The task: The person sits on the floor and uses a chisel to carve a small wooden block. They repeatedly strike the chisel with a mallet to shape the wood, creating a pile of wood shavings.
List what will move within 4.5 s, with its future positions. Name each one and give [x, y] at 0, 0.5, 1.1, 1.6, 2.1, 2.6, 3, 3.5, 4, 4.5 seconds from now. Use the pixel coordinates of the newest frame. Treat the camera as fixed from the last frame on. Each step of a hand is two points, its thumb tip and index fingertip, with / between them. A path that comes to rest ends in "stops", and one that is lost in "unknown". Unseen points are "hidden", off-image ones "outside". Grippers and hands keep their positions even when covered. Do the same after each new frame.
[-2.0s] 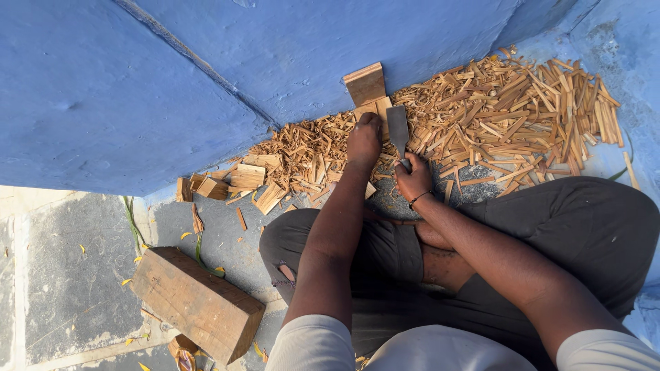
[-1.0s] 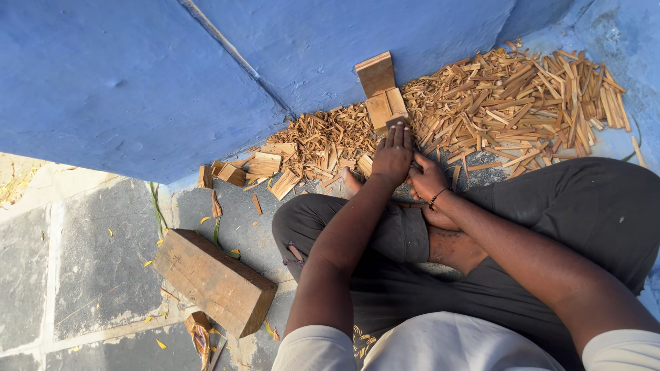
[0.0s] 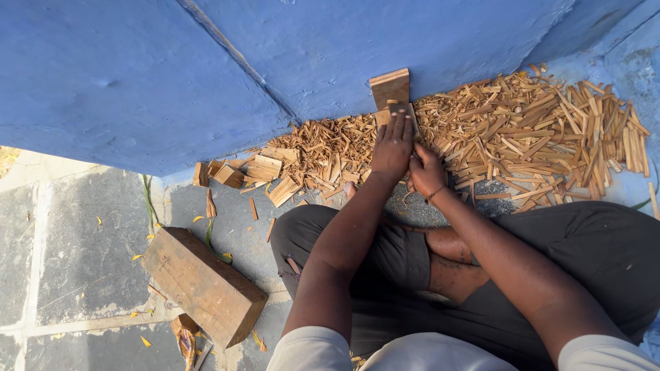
wide flat metal chisel: [406, 137] [424, 158] [408, 149] [417, 131] [442, 131] [432, 139] [425, 144] [417, 144] [407, 162] [399, 155]
left hand: [406, 143]/[407, 114] [423, 164]/[426, 138] [407, 153]/[410, 128] [387, 134]/[387, 104] [396, 137]/[394, 135] [394, 134]/[395, 127] [396, 128]/[399, 121] [392, 126]/[397, 116] [407, 164]/[416, 134] [399, 155]/[400, 130]
right hand: [410, 159]/[406, 141] [426, 177]/[426, 158] [412, 168]/[412, 152] [416, 153]/[416, 139] [436, 146]/[436, 136] [429, 156]/[431, 143] [422, 161]/[423, 149] [414, 163]/[419, 148] [409, 180]/[414, 156] [402, 172]/[402, 153]

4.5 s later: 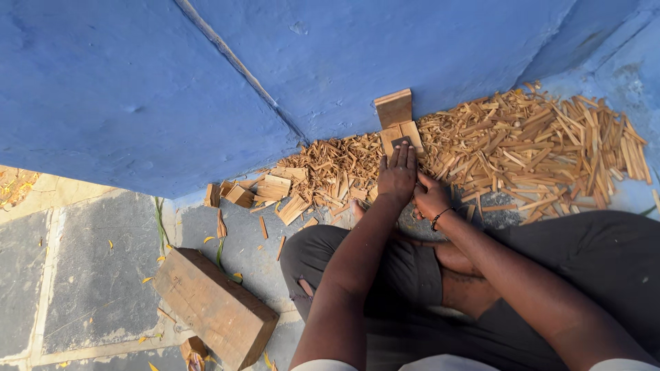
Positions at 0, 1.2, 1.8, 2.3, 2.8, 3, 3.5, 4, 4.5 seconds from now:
wide flat metal chisel: [410, 170] [421, 165] [416, 168] [415, 161] [434, 160] [432, 162] [428, 171] [419, 181] [420, 177]
left hand: [411, 171]/[411, 147] [420, 171]/[418, 142] [415, 173]/[413, 143] [413, 167]/[410, 135] [408, 149]/[411, 144] [407, 148]/[410, 144] [410, 162]/[406, 128] [425, 176]/[415, 148] [423, 173]/[415, 145]
right hand: [414, 187]/[413, 169] [422, 182]/[420, 165] [420, 187]/[420, 171] [419, 174]/[419, 160] [431, 178]/[437, 164] [430, 179]/[434, 166] [431, 186]/[432, 173] [429, 185]/[428, 178] [428, 184]/[424, 178]

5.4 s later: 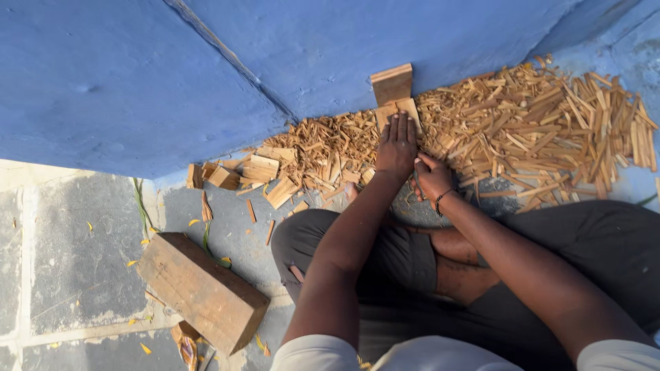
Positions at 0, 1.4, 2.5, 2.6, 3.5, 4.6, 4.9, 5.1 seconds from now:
wide flat metal chisel: [407, 150] [432, 150] [415, 156] [411, 158] [408, 142] [409, 160] [406, 158] [406, 155]
left hand: [413, 148]/[409, 116] [403, 140]/[403, 121] [384, 136]/[393, 117] [383, 137]/[393, 116] [384, 138]/[379, 113] [385, 136]/[392, 117] stops
right hand: [416, 161]/[410, 154] [432, 161]/[423, 159] [418, 172]/[421, 161] [416, 177]/[418, 167] [412, 156]/[409, 150] [414, 174]/[416, 167] [409, 171]/[412, 164] [409, 167]/[411, 160]

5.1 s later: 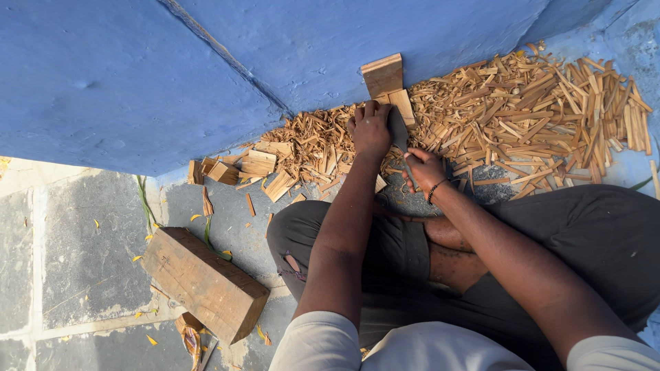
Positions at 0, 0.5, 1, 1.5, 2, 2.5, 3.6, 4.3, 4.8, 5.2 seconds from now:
wide flat metal chisel: [402, 144] [398, 134] [418, 135] [403, 134] [438, 121] [429, 138] [468, 202] [452, 174] [439, 149] [433, 149]
thin wooden strip: [390, 101] [396, 108] [393, 105] [389, 106] [386, 108] [401, 144] hidden hidden [397, 112] [401, 108]
left hand: [381, 123]/[388, 106] [395, 135]/[397, 115] [376, 115]/[384, 92] [384, 117]/[389, 98] [386, 113]/[385, 109] [402, 149]/[408, 142] [387, 225]/[391, 204] [376, 175]/[375, 173] [392, 132]/[395, 128] [394, 129]/[399, 113]
right hand: [405, 156]/[408, 149] [404, 144]/[401, 141] [418, 151]/[415, 145] [403, 145]/[402, 142] [436, 137]/[432, 132] [429, 160]/[429, 147] [459, 221]/[453, 203] [450, 199]/[456, 180] [441, 172]/[441, 161] [437, 171]/[434, 162]

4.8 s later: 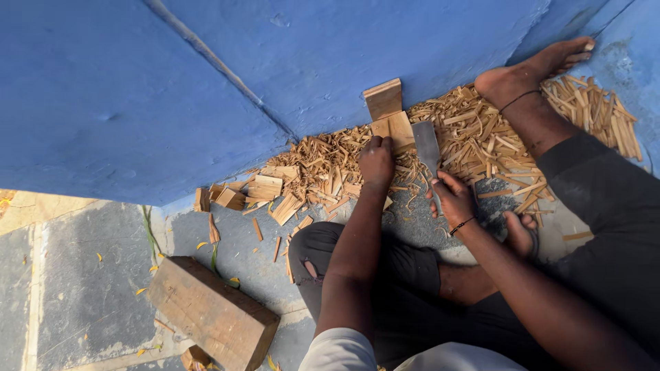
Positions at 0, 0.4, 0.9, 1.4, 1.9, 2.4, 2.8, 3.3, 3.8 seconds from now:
wide flat metal chisel: [431, 162] [426, 163] [412, 168] [411, 164] [408, 159] [405, 148] [420, 155] [482, 179] [471, 172]
thin wooden strip: [389, 130] [392, 127] [390, 124] [391, 125] [391, 120] [389, 122] [384, 129] [397, 145] hidden
left hand: [386, 149]/[388, 145] [388, 146]/[392, 131] [385, 150]/[391, 130] [388, 145]/[391, 127] [387, 142]/[391, 124] [397, 150]/[390, 127] [391, 147]/[386, 134] [396, 150]/[401, 142] [380, 171]/[380, 162]
right hand: [435, 183]/[434, 173] [431, 182]/[428, 175] [421, 183]/[421, 175] [418, 177]/[418, 172] [411, 171]/[410, 166] [408, 160]/[408, 154] [426, 178]/[429, 163] [484, 205]/[488, 190] [468, 189]/[470, 186]

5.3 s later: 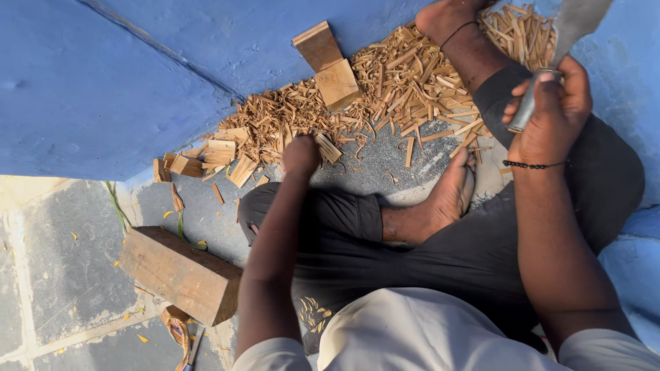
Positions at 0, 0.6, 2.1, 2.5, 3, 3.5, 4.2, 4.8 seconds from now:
wide flat metal chisel: [562, 46] [536, 40] [398, 124] [368, 107] [367, 123] [360, 134] [347, 114] [374, 98]
thin reddish wooden strip: hidden hidden [287, 79] [296, 69] [297, 60] [293, 67] stops
left hand: [320, 144]/[312, 146] [388, 75]/[382, 72] [326, 93]/[322, 87] [328, 97]/[328, 89] [333, 96]/[323, 77] [355, 127]/[345, 100] [356, 126]/[338, 92] [318, 118]/[302, 87]
right hand: [544, 72]/[548, 57] [521, 75]/[523, 62] [403, 143]/[403, 134] [375, 125]/[375, 120] [372, 141]/[373, 127] [363, 144]/[362, 128] [357, 128]/[353, 119] [374, 123]/[377, 105]

